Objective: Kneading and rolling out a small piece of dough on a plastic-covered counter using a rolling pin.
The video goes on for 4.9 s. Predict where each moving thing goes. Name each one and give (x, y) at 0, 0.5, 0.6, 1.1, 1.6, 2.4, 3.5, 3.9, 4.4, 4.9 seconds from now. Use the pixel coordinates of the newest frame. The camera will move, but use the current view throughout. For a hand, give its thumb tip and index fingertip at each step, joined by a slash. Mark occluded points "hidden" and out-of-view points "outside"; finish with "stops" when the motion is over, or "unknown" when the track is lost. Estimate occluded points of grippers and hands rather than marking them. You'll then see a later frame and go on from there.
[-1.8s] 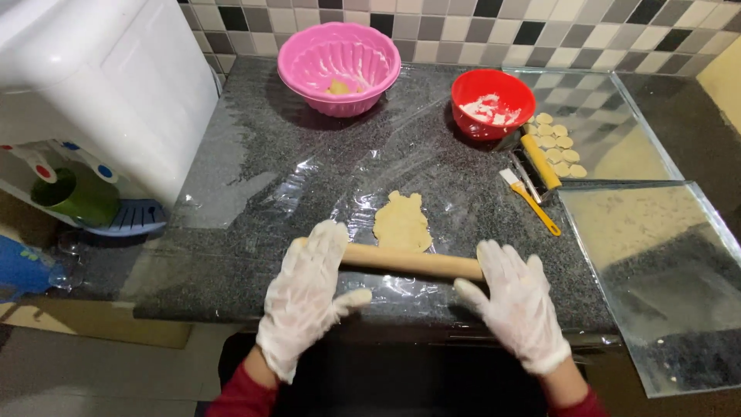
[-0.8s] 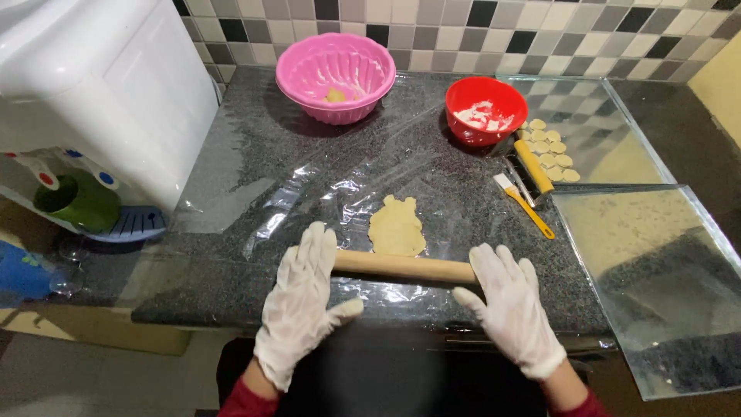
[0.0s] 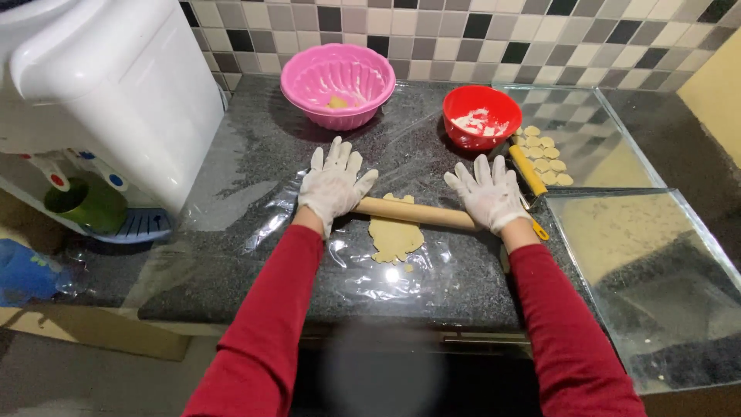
wooden rolling pin: (417, 213) (400, 273) (399, 274) (418, 210) (404, 241) (457, 198) (406, 245) (408, 250) (412, 267) (407, 245)
flattened piece of pale dough: (396, 229) (394, 228) (394, 228) (394, 223) (393, 228) (391, 229) (409, 246) stops
left hand: (377, 176)/(357, 153) (357, 303)/(342, 244) (357, 307)/(339, 250) (385, 174)/(371, 148) (374, 247)/(361, 189) (399, 228)/(380, 210) (399, 223)/(385, 192) (405, 240)/(393, 205) (407, 266)/(395, 215) (407, 227)/(392, 181)
right hand: (452, 187)/(458, 165) (440, 318)/(460, 260) (442, 324)/(461, 267) (445, 183)/(454, 165) (430, 239)/(447, 209) (469, 227)/(498, 218) (434, 243)/(438, 220) (418, 243)/(414, 216) (425, 265)/(430, 230) (413, 227)/(419, 201)

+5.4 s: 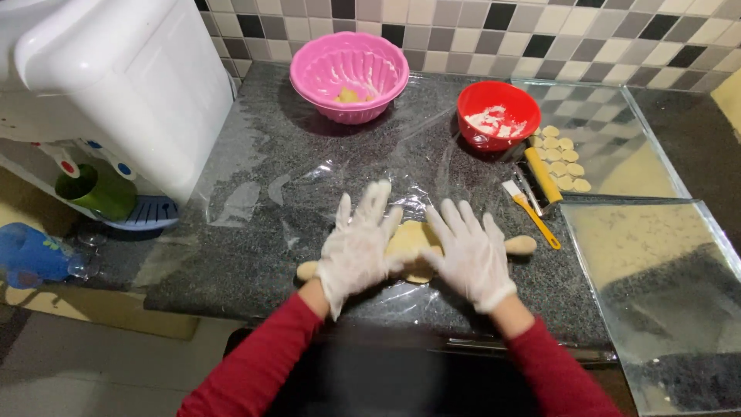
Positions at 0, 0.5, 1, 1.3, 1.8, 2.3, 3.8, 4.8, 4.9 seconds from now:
wooden rolling pin: (416, 259) (419, 259) (419, 251) (420, 287) (413, 231) (420, 286) (420, 272) (421, 292) (420, 284)
left hand: (418, 253)/(400, 204) (417, 246)/(401, 194) (410, 219)/(392, 177) (420, 294)/(404, 231) (404, 180)/(383, 156) (421, 289)/(404, 229) (424, 276)/(402, 215) (430, 326)/(418, 258) (428, 316)/(415, 249)
right hand: (416, 249)/(430, 212) (415, 249)/(435, 212) (413, 243)/(425, 207) (408, 316)/(440, 260) (406, 204)/(413, 182) (414, 305)/(443, 253) (422, 273)/(435, 237) (426, 317)/(442, 274) (429, 306)/(442, 262)

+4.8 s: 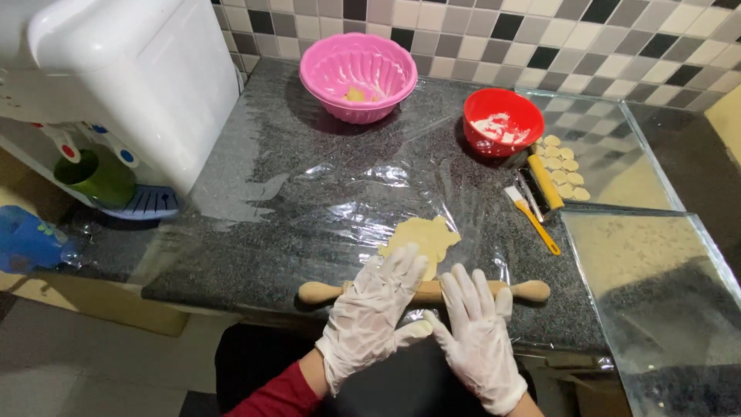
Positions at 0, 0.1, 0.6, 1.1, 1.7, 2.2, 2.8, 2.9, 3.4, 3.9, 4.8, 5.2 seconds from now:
wooden rolling pin: (424, 292) (423, 283) (415, 233) (414, 214) (408, 189) (407, 190) (420, 207) (422, 217) (418, 214) (419, 213) (419, 208) (420, 250)
left hand: (432, 325)/(423, 257) (431, 315)/(420, 248) (415, 193)/(399, 164) (435, 216)/(435, 178) (415, 197)/(420, 178) (412, 202)/(415, 182) (422, 208)/(421, 204) (423, 227)/(422, 213) (440, 210)/(432, 169) (427, 203)/(436, 164) (436, 194)/(433, 161) (418, 273)/(426, 236)
right hand: (427, 317)/(444, 275) (430, 306)/(445, 263) (410, 201)/(422, 195) (439, 150)/(439, 165) (416, 241)/(430, 216) (421, 228)/(430, 221) (443, 154)/(456, 181) (427, 166)/(440, 183) (417, 184)/(413, 163) (414, 182)/(427, 157) (414, 173)/(424, 149) (393, 259)/(429, 227)

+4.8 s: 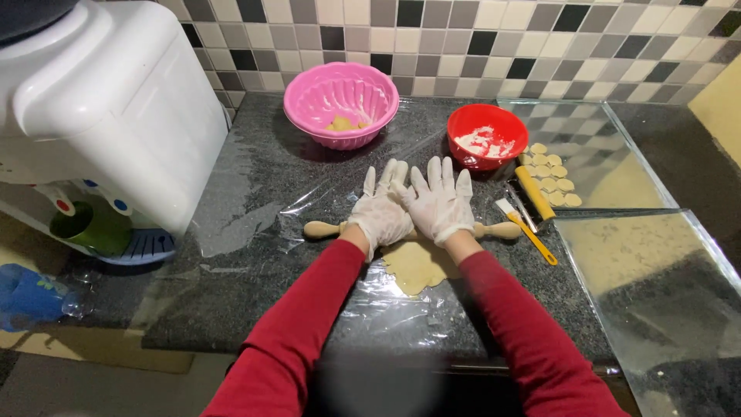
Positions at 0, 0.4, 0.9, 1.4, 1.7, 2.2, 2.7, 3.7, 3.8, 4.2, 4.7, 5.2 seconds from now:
wooden rolling pin: (412, 231) (416, 274) (412, 228) (415, 274) (415, 235) (414, 272) (414, 236) (405, 209) stops
flattened piece of pale dough: (421, 261) (420, 260) (419, 260) (419, 261) (418, 261) (419, 261) (420, 261) (415, 260) (417, 260) (422, 207) stops
left hand: (427, 215)/(422, 182) (417, 297)/(421, 258) (421, 215)/(419, 181) (401, 286)/(407, 249) (413, 232)/(417, 201) (391, 288)/(396, 253) (405, 234)/(410, 205) (380, 169)/(374, 158) (388, 178)/(384, 166) (398, 175)/(404, 165) (430, 194)/(429, 185) (428, 195)/(421, 182)
right hand: (404, 196)/(412, 171) (389, 287)/(423, 249) (407, 187)/(418, 170) (387, 295)/(412, 245) (388, 216)/(406, 187) (388, 294)/(407, 242) (400, 229)/(402, 213) (404, 265)/(430, 243) (407, 260)/(428, 247) (421, 192)/(423, 185) (419, 191)/(427, 190) (416, 192)/(423, 193)

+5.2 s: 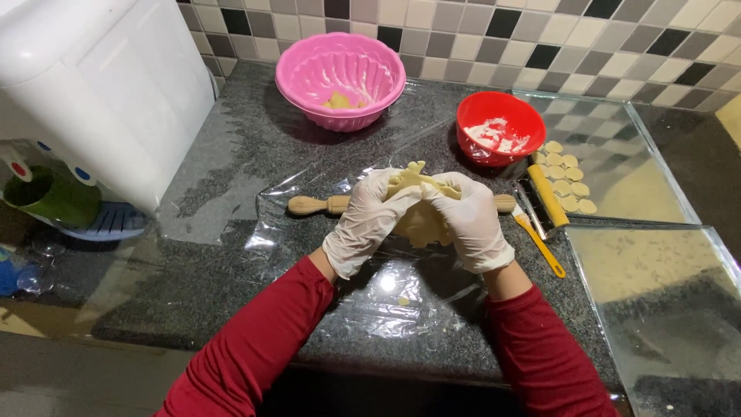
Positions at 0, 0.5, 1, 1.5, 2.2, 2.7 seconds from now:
flattened piece of pale dough: (421, 205) (421, 205) (434, 186) (427, 190) (436, 187) (404, 228)
left hand: (428, 191)/(421, 175) (430, 185)/(424, 174) (421, 184)/(416, 161) (429, 186)/(424, 178) (426, 192)/(419, 177) (380, 154)/(379, 137)
right hand: (414, 185)/(423, 188) (413, 185)/(421, 186) (451, 151)/(454, 158) (430, 174)/(438, 176) (449, 151)/(440, 162) (380, 210)/(388, 204)

